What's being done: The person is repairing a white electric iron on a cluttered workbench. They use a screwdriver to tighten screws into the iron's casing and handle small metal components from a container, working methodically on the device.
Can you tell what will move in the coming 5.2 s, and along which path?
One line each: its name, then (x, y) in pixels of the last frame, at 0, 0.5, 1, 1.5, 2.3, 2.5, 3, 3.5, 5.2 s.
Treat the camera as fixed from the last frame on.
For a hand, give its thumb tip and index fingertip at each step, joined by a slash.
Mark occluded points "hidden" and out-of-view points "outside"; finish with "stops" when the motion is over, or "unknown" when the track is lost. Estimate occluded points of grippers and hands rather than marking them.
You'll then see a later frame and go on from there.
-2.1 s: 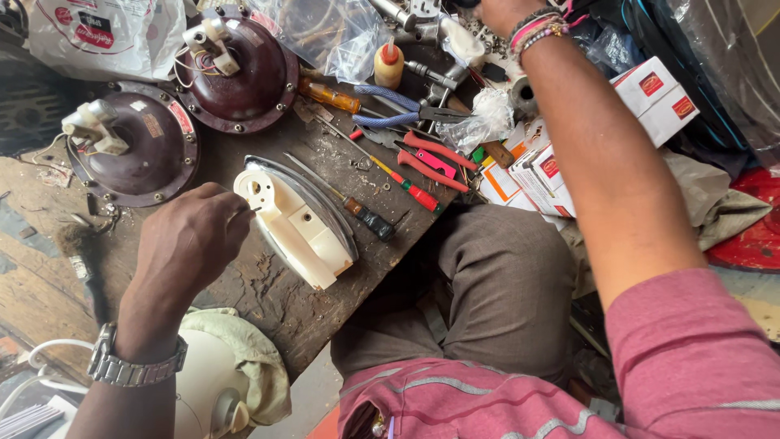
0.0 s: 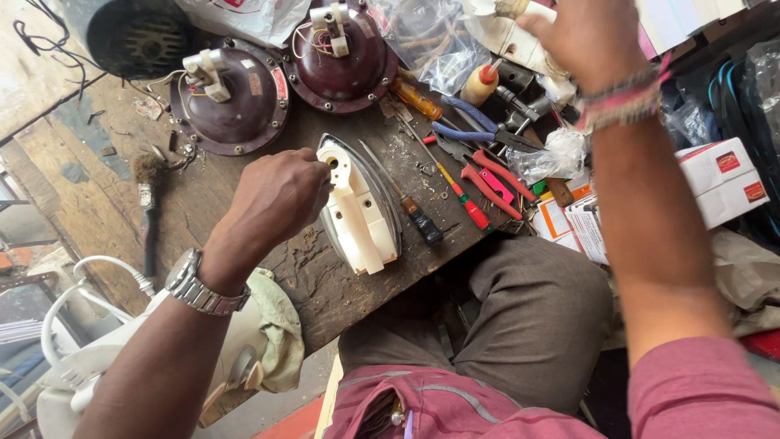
long thin screw: (334, 184) (334, 183) (348, 187) (350, 190) hidden hidden hidden hidden hidden
left hand: (328, 182)/(316, 188) (330, 177)/(319, 186) (338, 193)/(340, 185) (339, 197)/(342, 187) (343, 198)/(339, 192) (347, 197)/(339, 196) (345, 187)/(333, 189) (325, 173)/(312, 180) (333, 155)/(326, 159)
right hand: (508, 36)/(539, 8) (404, 254)/(401, 214) (421, 211)/(425, 193) (419, 204)/(425, 185) (540, 155)/(547, 142) (608, 155)/(625, 145) (627, 162)/(622, 161) (621, 163)/(626, 154) unknown

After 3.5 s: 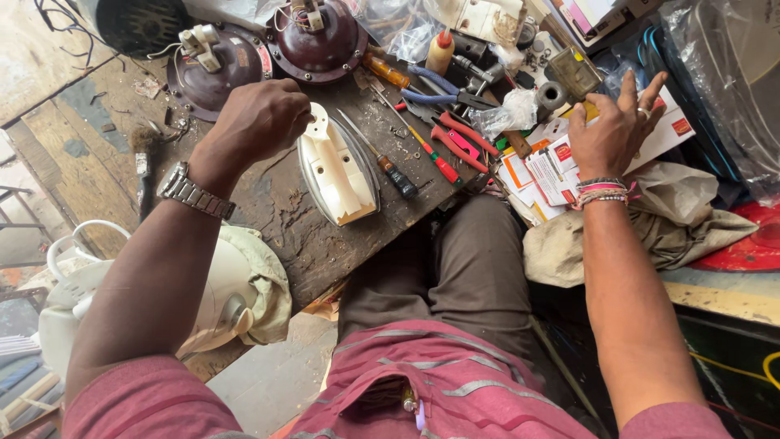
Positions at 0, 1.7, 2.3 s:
worn white iron handle with tape: (480, 15) (480, 15) outside
left hand: (310, 109)/(299, 116) (317, 96)/(311, 99) (291, 99)/(293, 91)

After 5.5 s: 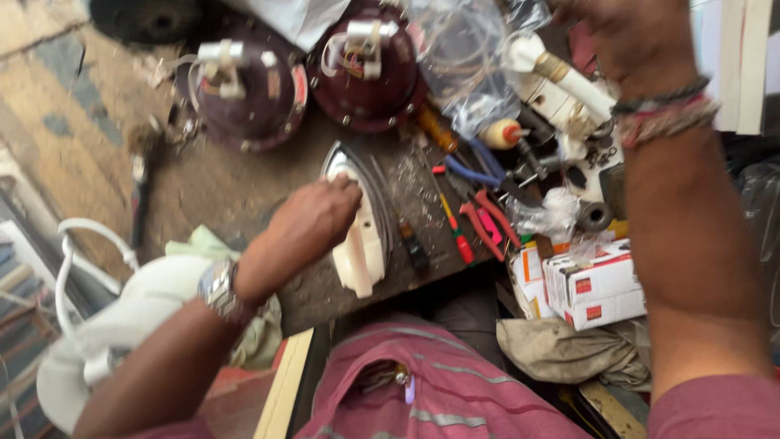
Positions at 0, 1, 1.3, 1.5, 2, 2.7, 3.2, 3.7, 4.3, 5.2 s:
left hand: (347, 209)/(348, 206) (342, 202)/(336, 208) (345, 187)/(334, 200) (350, 183)/(344, 191) (340, 188)/(329, 193) (355, 198)/(340, 209) (355, 201)/(346, 198) (349, 195)/(348, 189) (357, 211)/(356, 200) (362, 216)/(352, 208)
right hand: (552, 7)/outside (399, 210)/(403, 202) (408, 212)/(409, 205) (492, 243)/(496, 238) (631, 275)/(637, 274) (482, 216)/(485, 207) (414, 156)/(410, 147) (407, 171)/(405, 162) (381, 200)/(380, 192) (371, 217)/(367, 205)

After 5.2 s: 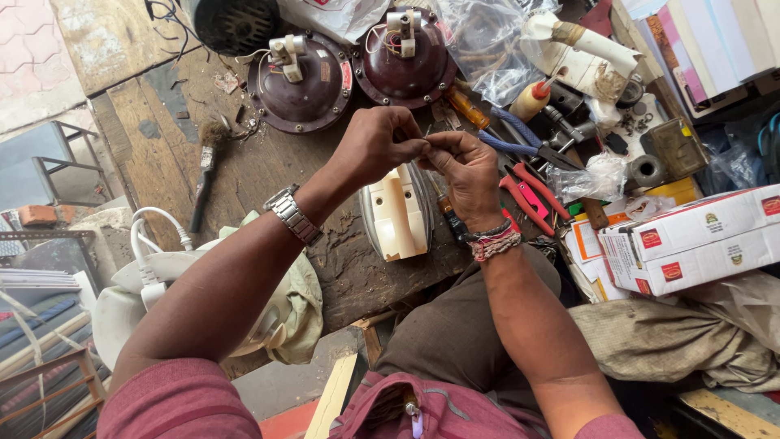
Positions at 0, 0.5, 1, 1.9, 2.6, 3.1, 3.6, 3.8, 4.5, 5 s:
long thin screw: (425, 135) (432, 147) (426, 150) (419, 187) (416, 187) (414, 190) hidden hidden hidden hidden
left hand: (425, 146)/(415, 142) (428, 158)/(436, 139) (423, 157)/(426, 149) (400, 171)/(389, 145) (399, 173)/(389, 151) (400, 173)/(393, 148) stops
right hand: (433, 148)/(429, 139) (448, 147)/(443, 142) (429, 158)/(433, 147) (427, 190)/(425, 182) (422, 191)/(419, 186) (418, 194)/(417, 190) (417, 196)/(416, 194) (419, 194)/(415, 189) (419, 197)/(417, 189) (422, 189)/(421, 176)

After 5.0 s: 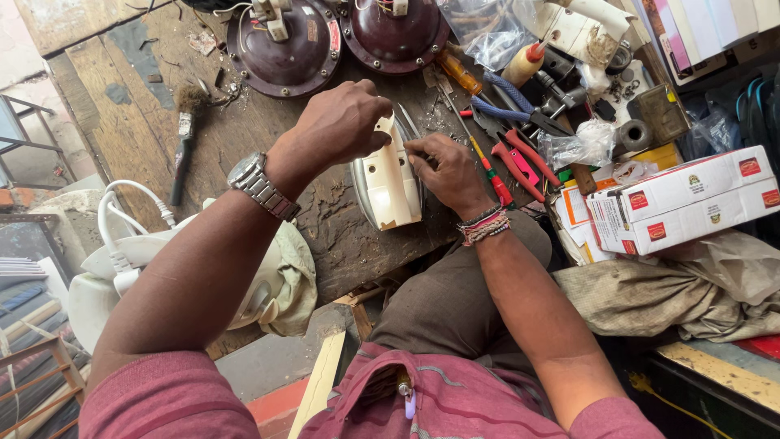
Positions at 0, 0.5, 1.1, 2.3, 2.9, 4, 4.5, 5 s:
right hand: (409, 161)/(408, 148) (399, 168)/(401, 160) (393, 165)/(402, 161) (394, 168)/(401, 162) (396, 171)/(400, 157) (394, 167)/(402, 160) (394, 163)/(408, 160) (438, 194)/(459, 171)

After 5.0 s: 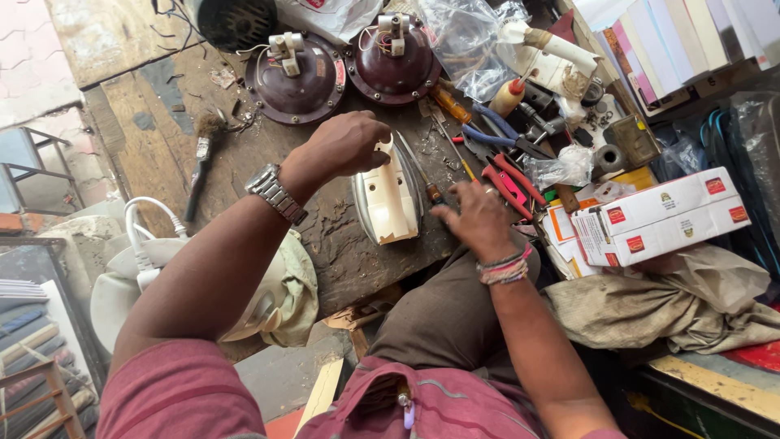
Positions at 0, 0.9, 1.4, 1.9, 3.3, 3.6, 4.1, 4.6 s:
black-handled screwdriver: (433, 191) (431, 131) (428, 141) (426, 142) (428, 142) (427, 142) (424, 139) (412, 144)
left hand: (386, 161)/(384, 142) (420, 165)/(422, 160) (416, 167)/(410, 163) (414, 168)/(404, 166) (413, 169)/(407, 162) (414, 170)/(409, 162) (411, 173)/(404, 160) (410, 173)/(410, 154)
right hand: (437, 209)/(456, 188) (432, 137)/(414, 93) (421, 154)/(414, 110) (420, 154)/(414, 111) (424, 153)/(420, 110) (423, 152)/(420, 109) (403, 158)/(433, 114) (421, 149)/(403, 123)

